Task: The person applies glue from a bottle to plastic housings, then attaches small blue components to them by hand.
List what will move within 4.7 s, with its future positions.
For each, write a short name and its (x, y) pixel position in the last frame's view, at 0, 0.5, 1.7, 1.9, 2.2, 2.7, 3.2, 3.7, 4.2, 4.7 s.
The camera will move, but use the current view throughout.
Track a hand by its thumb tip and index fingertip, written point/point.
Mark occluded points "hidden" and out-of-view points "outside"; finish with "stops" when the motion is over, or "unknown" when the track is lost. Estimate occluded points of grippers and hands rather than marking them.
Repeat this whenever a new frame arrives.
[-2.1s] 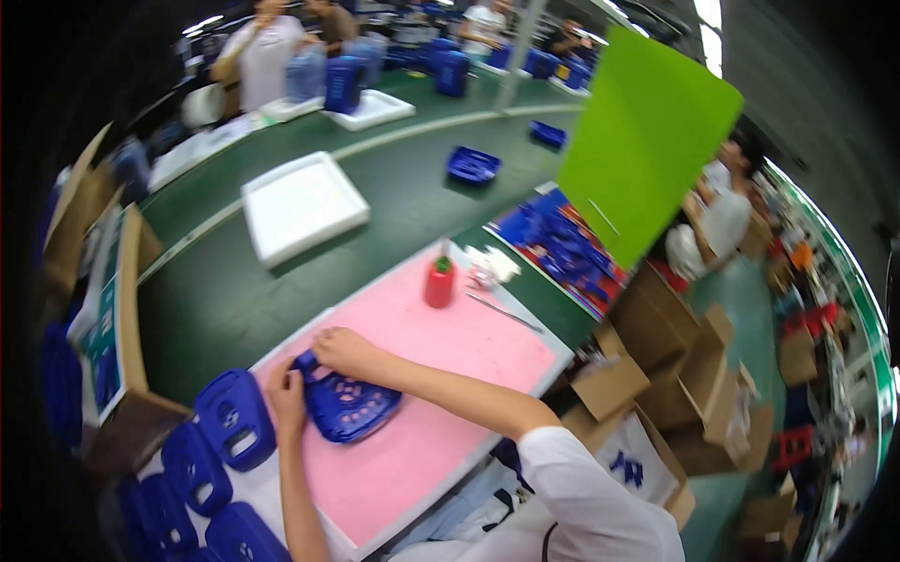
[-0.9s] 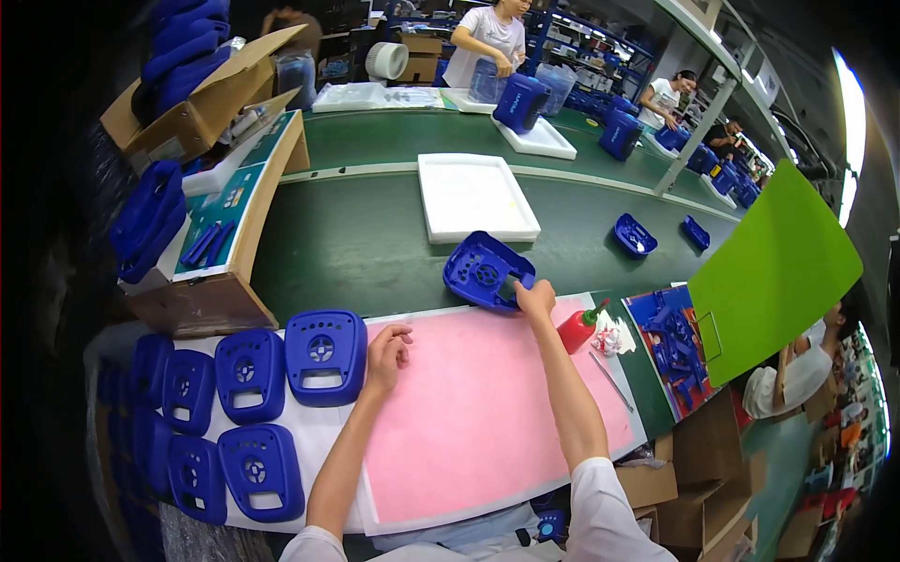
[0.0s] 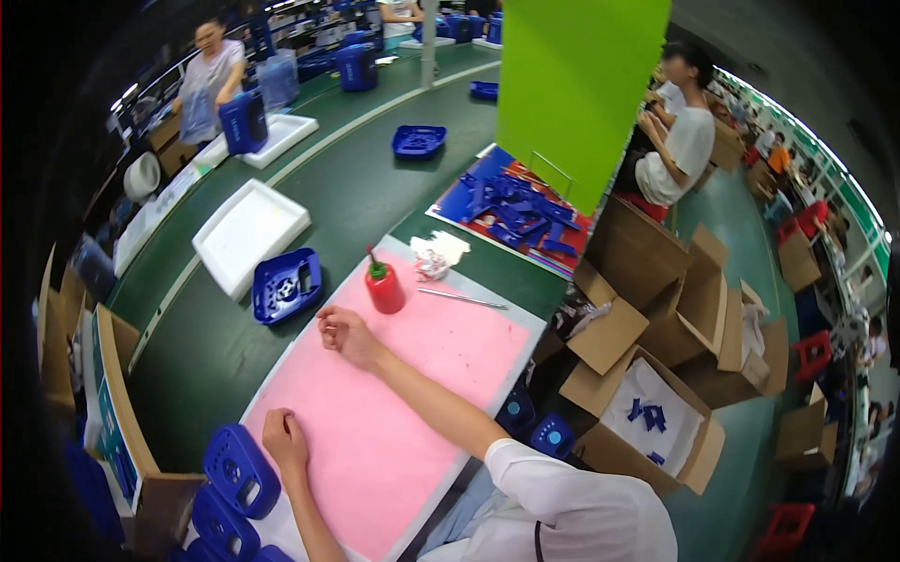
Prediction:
blue plastic housing: (242, 471) (242, 471) (244, 470) (245, 461) (260, 446) (310, 408) (306, 392) (337, 366) (314, 387) (327, 395)
left hand: (285, 419)/(288, 416) (228, 488)/(223, 484) (281, 488)/(251, 498) (283, 484)/(255, 495) (310, 498)/(270, 494) (359, 477)/(310, 461) (342, 449)/(313, 442) (360, 450)/(346, 437) (268, 437)/(253, 414) (280, 399)/(265, 381)
right hand: (329, 316)/(321, 318) (345, 303)/(336, 299) (368, 288)/(355, 284) (369, 289)/(356, 284) (366, 291)/(354, 288) (355, 294)/(337, 291) (313, 352)/(292, 345) (338, 334)/(312, 338) (359, 294)/(361, 324) (413, 277)/(351, 284)

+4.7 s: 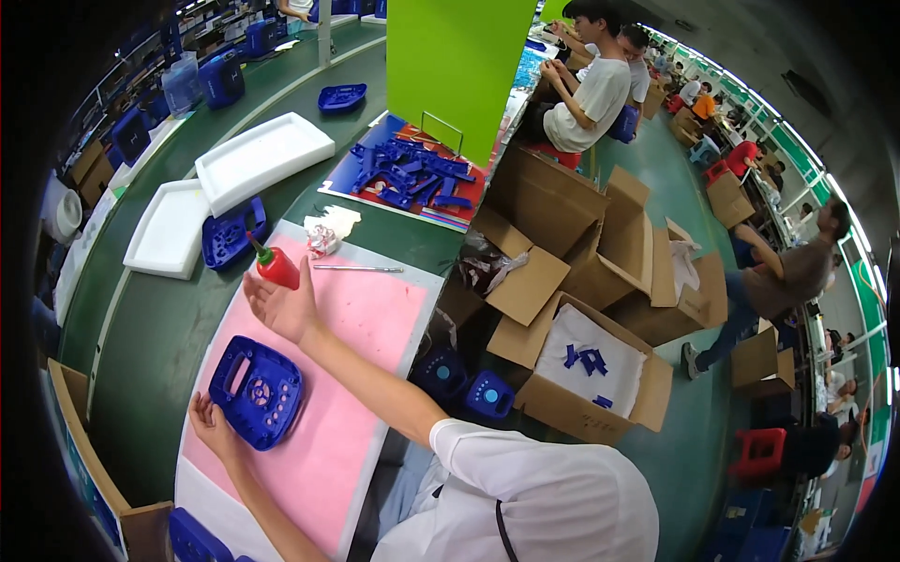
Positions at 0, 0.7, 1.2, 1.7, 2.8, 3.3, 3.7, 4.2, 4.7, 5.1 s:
red glue bottle with green nozzle: (277, 268) (269, 266) (260, 282) (248, 311) (245, 313) (252, 307) (259, 296) (259, 297) (249, 291) (279, 267)
left hand: (213, 405)/(197, 391) (222, 408)/(210, 398) stops
right hand: (306, 255)/(249, 274) (282, 250)/(253, 265) (261, 291)/(255, 272) (248, 324)/(243, 298) (245, 333)/(238, 306) (252, 326)/(246, 302) (258, 314)/(253, 285) (257, 320)/(249, 290) (241, 304)/(243, 279) (298, 259)/(264, 271)

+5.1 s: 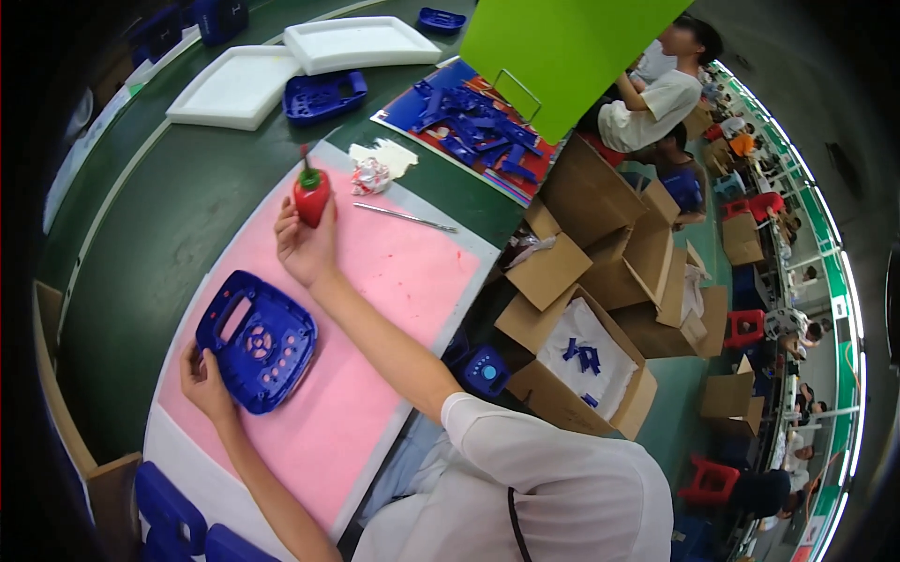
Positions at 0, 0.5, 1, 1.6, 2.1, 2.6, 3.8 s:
blue plastic housing: (257, 341) (266, 333) (255, 340) (320, 302) (332, 298) (326, 306) (349, 258)
small blue plastic cover piece: hidden hidden hidden (358, 242) (226, 305) (223, 311) hidden
left hand: (205, 351)/(195, 338) (206, 348)/(196, 336) (204, 351)/(195, 339) (224, 333)/(212, 321) (223, 338)/(212, 327) (221, 338)/(211, 328) (219, 319)/(215, 314)
right hand: (335, 191)/(291, 197) (383, 177)/(369, 177) (443, 156)/(452, 145) (360, 262)/(336, 239) (243, 297)/(221, 288) (239, 302)/(217, 292) (245, 309)/(228, 280)

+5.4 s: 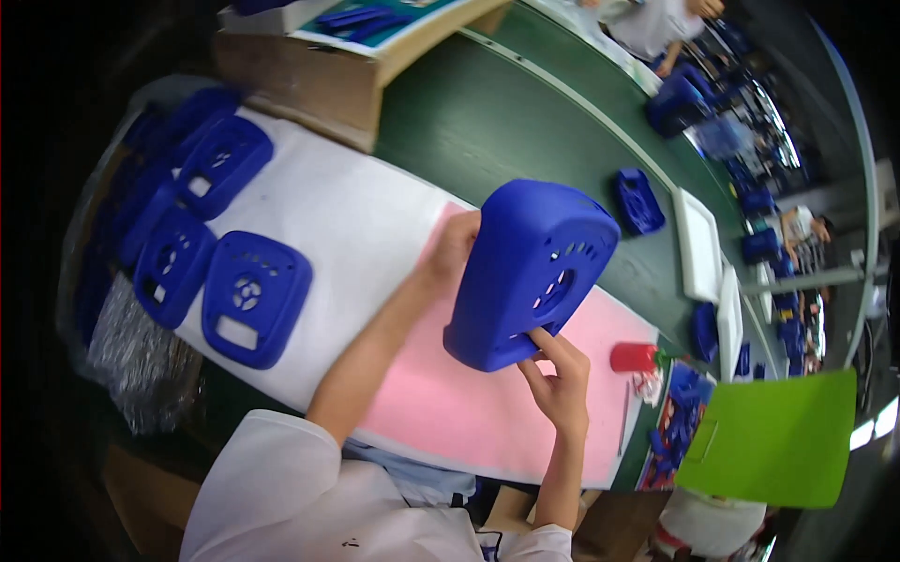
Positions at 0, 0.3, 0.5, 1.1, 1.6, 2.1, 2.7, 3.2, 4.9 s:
blue plastic housing: (532, 274) (554, 314) (564, 337) (509, 344) (498, 331) (497, 333) (516, 333) stops
red glue bottle with green nozzle: (634, 357) (634, 357) (634, 357) (634, 357) (634, 357) (639, 334) (607, 317) (603, 316) (614, 324)
left hand: (476, 234)/(499, 244) (487, 235)/(526, 269) (491, 308)/(522, 306) (509, 270)/(513, 255) (505, 264)/(509, 256) (503, 264)/(500, 260) (511, 267)/(503, 266) stops
right hand: (523, 355)/(527, 325) (597, 370)/(596, 348) (608, 364)/(606, 347) (550, 321)/(540, 303) (625, 364)/(607, 339) (644, 354)/(633, 319) (617, 326)/(613, 304) (611, 322)/(611, 306) (618, 334)/(623, 314)

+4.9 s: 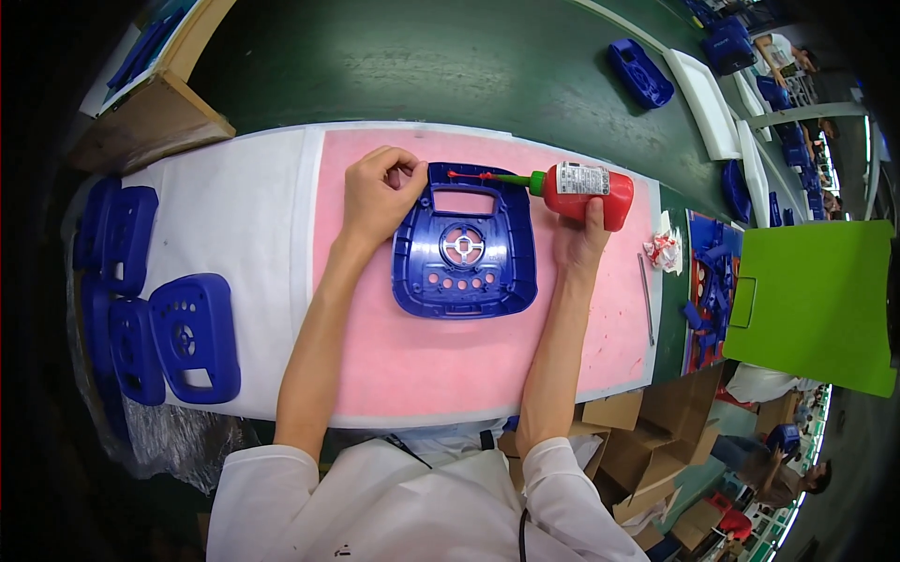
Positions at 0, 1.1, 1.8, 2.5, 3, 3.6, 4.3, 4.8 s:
blue plastic housing: (464, 242) (430, 226) (404, 207) (445, 240) (468, 236) (469, 244) (461, 245) (468, 243)
red glue bottle with green nozzle: (585, 192) (634, 217) (625, 229) stops
small blue plastic cover piece: hidden hidden hidden (705, 302) (597, 273) (450, 176) stops
left hand: (424, 167)/(416, 169) (406, 155)/(400, 155) (382, 143)/(377, 145) (404, 169)/(398, 173) (424, 163)/(416, 165) (430, 168)/(422, 170) stops
right hand: (598, 202)/(600, 175) (633, 226)/(615, 187) (688, 296)/(692, 291) (695, 300)/(702, 292) (618, 270)/(579, 240) (483, 199)/(467, 164) (453, 215)/(458, 164) (474, 201)/(457, 162)

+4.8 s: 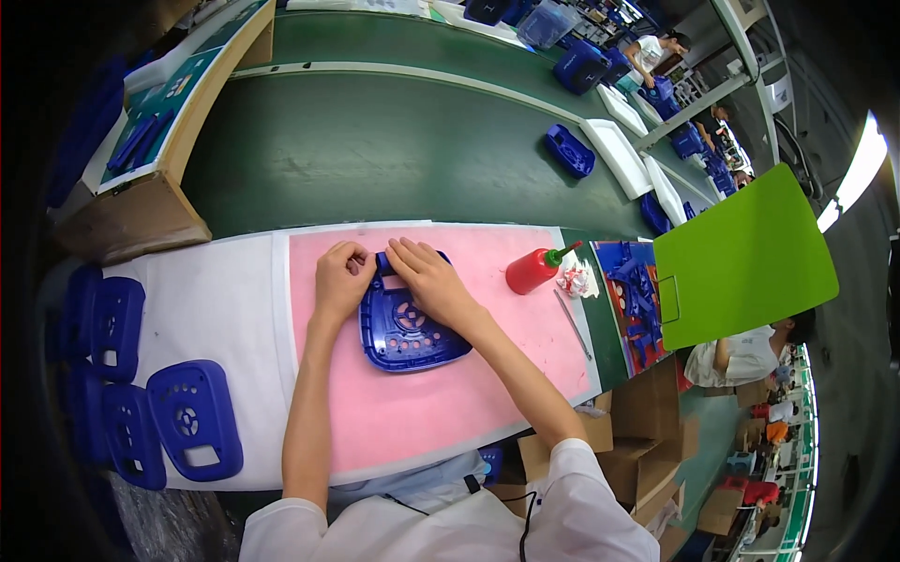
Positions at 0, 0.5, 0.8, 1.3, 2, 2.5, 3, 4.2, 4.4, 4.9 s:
blue plastic housing: (411, 315) (422, 310) (461, 176) (493, 149) stops
blue plastic housing: (194, 419) (194, 419) (194, 419) (200, 408) (425, 247) (398, 306) (401, 281) (416, 319) (416, 319) (412, 290)
red glue bottle with green nozzle: (533, 270) (533, 270) (533, 270) (533, 270) (533, 270) (533, 270) (533, 270) (533, 270) (533, 270) (495, 239)
left hand: (372, 257)/(365, 260) (345, 238)/(346, 247) (317, 224)/(324, 231) (348, 232)/(347, 244) (337, 231)/(349, 244) (336, 233)/(353, 244) (346, 345)/(382, 282) (362, 270)/(360, 253) (379, 277)/(379, 242) (367, 263)/(368, 241)
right hand: (409, 278)/(390, 249) (403, 273)/(392, 242) (466, 201)/(481, 189) (239, 472)/(228, 450) (439, 342)/(429, 320) (462, 350)/(438, 332) (451, 284)/(437, 268) (532, 286)/(481, 283) (559, 275)/(505, 253) (494, 244)/(500, 225)

